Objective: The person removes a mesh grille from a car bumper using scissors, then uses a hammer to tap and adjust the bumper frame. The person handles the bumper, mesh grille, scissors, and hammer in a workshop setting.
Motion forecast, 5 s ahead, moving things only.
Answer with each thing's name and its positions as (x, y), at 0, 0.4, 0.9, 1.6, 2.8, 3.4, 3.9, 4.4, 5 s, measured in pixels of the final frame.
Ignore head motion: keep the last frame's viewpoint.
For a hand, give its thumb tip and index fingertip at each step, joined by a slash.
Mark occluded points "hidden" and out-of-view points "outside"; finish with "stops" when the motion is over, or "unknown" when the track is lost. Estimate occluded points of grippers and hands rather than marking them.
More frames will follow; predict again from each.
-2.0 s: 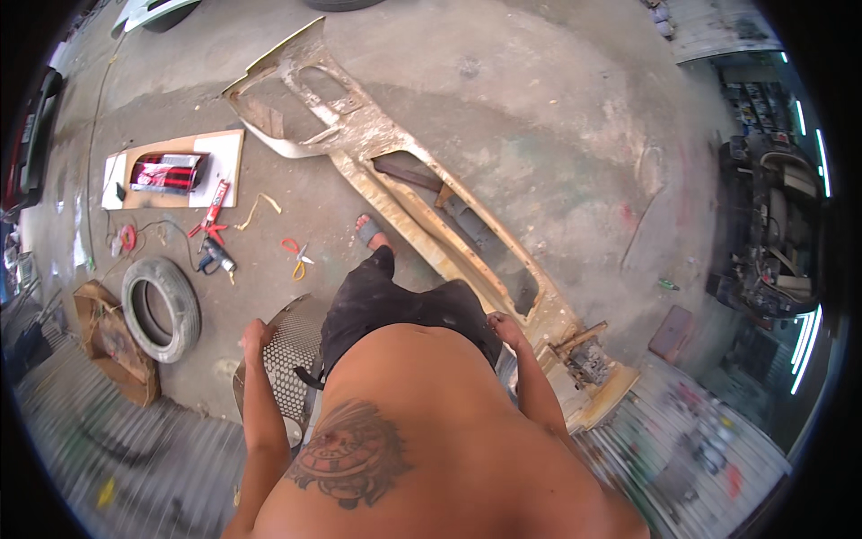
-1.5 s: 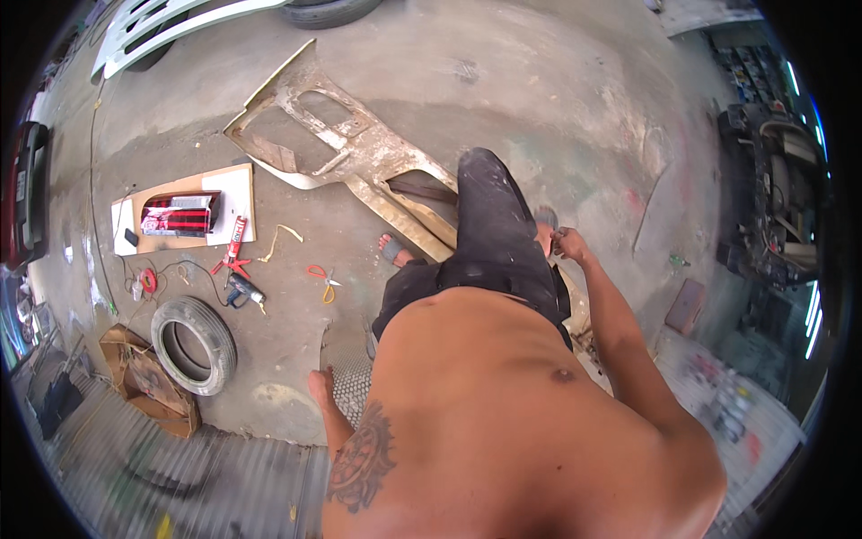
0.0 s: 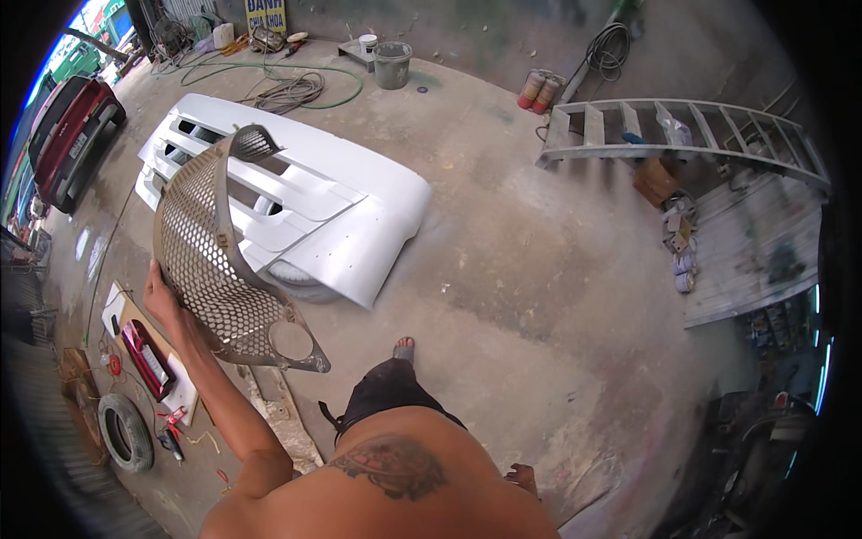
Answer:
honeycomb mesh grille: (202, 249) (381, 115) (491, 92) (512, 56) (373, 1) (327, 46) stops
left hand: (152, 265)/(158, 262) (364, 108)/(371, 109) (483, 68)/(487, 78) (389, 106)/(389, 114) (325, 62)/(326, 67) (417, 53)/(421, 57) (452, 67)/(453, 69) (493, 82)/(493, 83) (523, 107)/(520, 109)
right hand: (509, 464)/(507, 465) (536, 339)/(531, 343) (563, 93)/(552, 99) (520, 46)/(521, 45) outside (342, 44)/(342, 47) (365, 46)/(362, 49) (388, 69)/(385, 72) (512, 150)/(511, 159)

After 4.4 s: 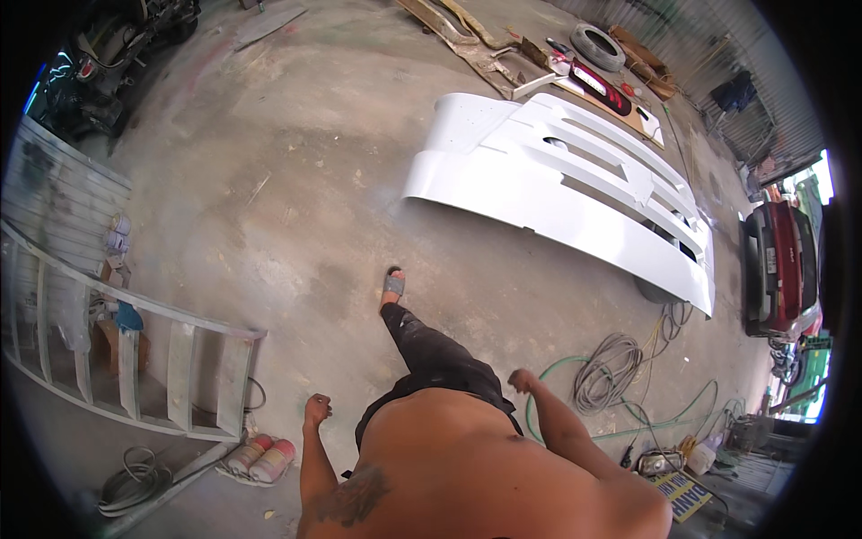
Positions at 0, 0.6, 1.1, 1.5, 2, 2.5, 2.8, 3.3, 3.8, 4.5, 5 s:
left hand: (320, 401)/(319, 403) (267, 330)/(272, 334) (225, 191)/(226, 196) (249, 68)/(248, 73) (303, 47)/(301, 50) outside outside outside outside outside outside
right hand: (500, 387)/(501, 384) (306, 151)/(307, 150) (397, 151)/(401, 158) (362, 114)/(364, 122) (407, 46)/(409, 52) (414, 20)/(417, 25) outside outside outside outside outside

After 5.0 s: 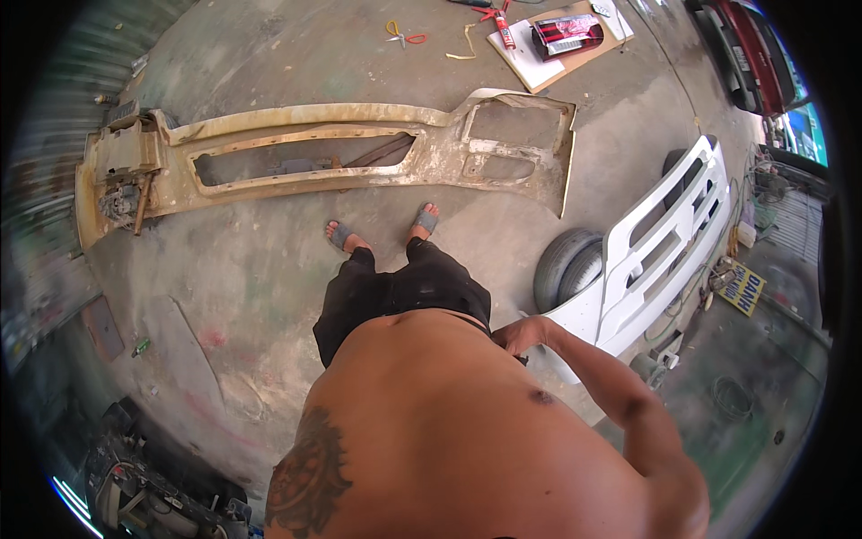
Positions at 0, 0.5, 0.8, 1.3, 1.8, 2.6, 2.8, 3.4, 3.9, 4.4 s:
small steel hammer with light wooden handle: (141, 205) (141, 205) (141, 205) (141, 205) (141, 205) (141, 205) (141, 205) (153, 205) (168, 220) (358, 246)
left hand: (308, 379)/(307, 383) (307, 365)/(302, 363) (303, 360)/(296, 353) (319, 329)/(309, 336) (342, 310)/(328, 327) (202, 274)/(201, 275) (165, 248)/(162, 250) (157, 224)/(153, 233) (166, 240)/(161, 249) (329, 289)/(318, 291)
right hand: (492, 369)/(502, 366) (495, 355)/(496, 352) (486, 325)/(486, 318) (440, 284)/(460, 279) (468, 283)/(491, 281) (448, 222)/(454, 222) (387, 267)/(409, 262) (280, 312)/(314, 303) (282, 318)/(305, 313) (350, 252)/(350, 258)

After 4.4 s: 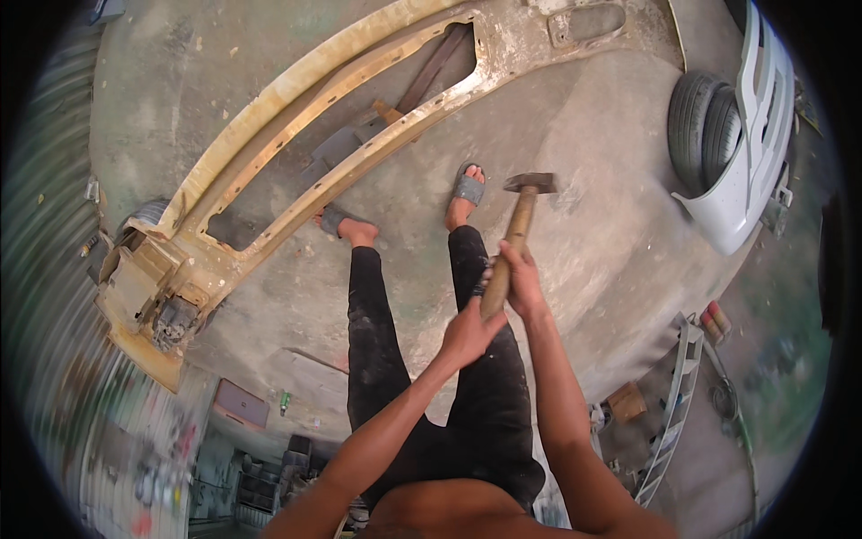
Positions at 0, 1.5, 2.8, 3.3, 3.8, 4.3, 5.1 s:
beige worn bumper frame: (330, 128) (330, 128) (330, 128) (330, 128) (330, 128) (400, 138) (462, 91)
small steel hammer with light wooden handle: (516, 236) (588, 221) (628, 165) (605, 199) (574, 180) stops
large rusty-headed hammer with dark handle: (424, 78) (424, 78) (424, 78) (434, 64) (425, 84) stops
left hand: (503, 318)/(483, 320) (455, 242)/(421, 242) (437, 83)/(430, 83) (440, 70)/(428, 58) (443, 181)/(437, 184) (434, 132)/(414, 145) (423, 145)/(416, 158)
right hand: (502, 244)/(501, 247) (592, 242)/(593, 251) (646, 163)/(638, 173) (619, 194)/(607, 203) (637, 174)/(641, 167) (433, 120)/(428, 107) (439, 105)/(441, 95)

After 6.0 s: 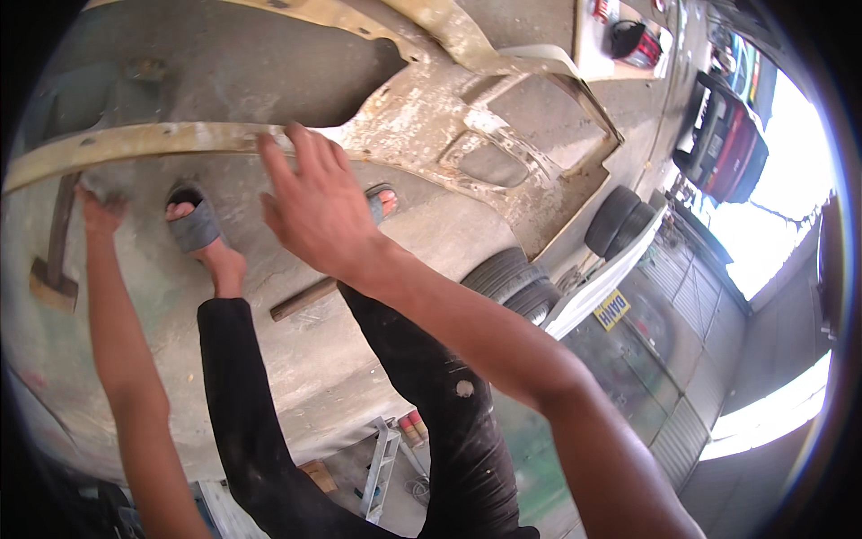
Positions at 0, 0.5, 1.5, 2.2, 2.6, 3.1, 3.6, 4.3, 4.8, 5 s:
beige worn bumper frame: (229, 94) (229, 94) (229, 94) (136, 34) (102, 58) (121, 82) stops
large rusty-headed hammer with dark handle: (59, 236) (106, 223) (84, 330) (37, 372) (33, 383) (42, 372) hidden outside (424, 512) (414, 525)
left hand: (88, 175)/(91, 190) (90, 247)/(81, 214) (98, 321)/(102, 328) (39, 399)/(44, 416) unknown
right hand: (279, 192)/(282, 136) (436, 338)/(439, 330) (124, 167)/(147, 110) (45, 134)/(81, 95) (46, 166)/(82, 135) (89, 256)/(83, 198) (320, 420)/(328, 397) outside (352, 494)/(343, 501) (368, 534)/(370, 516)

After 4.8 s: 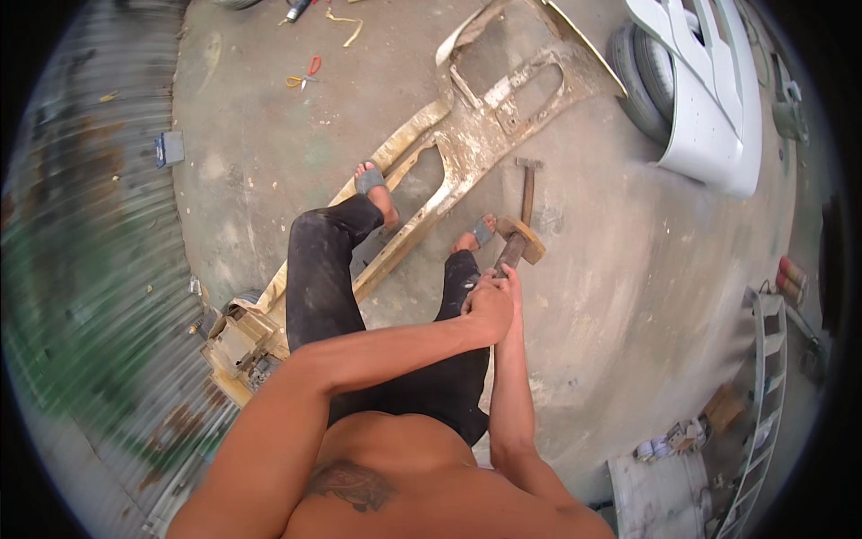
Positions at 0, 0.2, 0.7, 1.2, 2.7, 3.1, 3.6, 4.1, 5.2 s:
large rusty-headed hammer with dark handle: (510, 256) (542, 284) (576, 340) (490, 168) (529, 238) (515, 232) (513, 234) (516, 211) (511, 190)
left hand: (494, 314)/(491, 285) (517, 326)/(528, 298) (533, 365)/(542, 344) (464, 207)/(450, 183) (370, 193)/(362, 175) (313, 202)/(296, 201) (312, 219)/(300, 217) (308, 226)/(299, 224) (314, 218)/(303, 215)
right hand: (500, 273)/(491, 277) (534, 310)/(535, 295) (562, 344)/(558, 337) (473, 168)/(466, 171) (513, 253)/(514, 253) (500, 263)/(508, 258) (516, 266)/(525, 276) (529, 235)/(547, 237) (533, 203)/(536, 205)

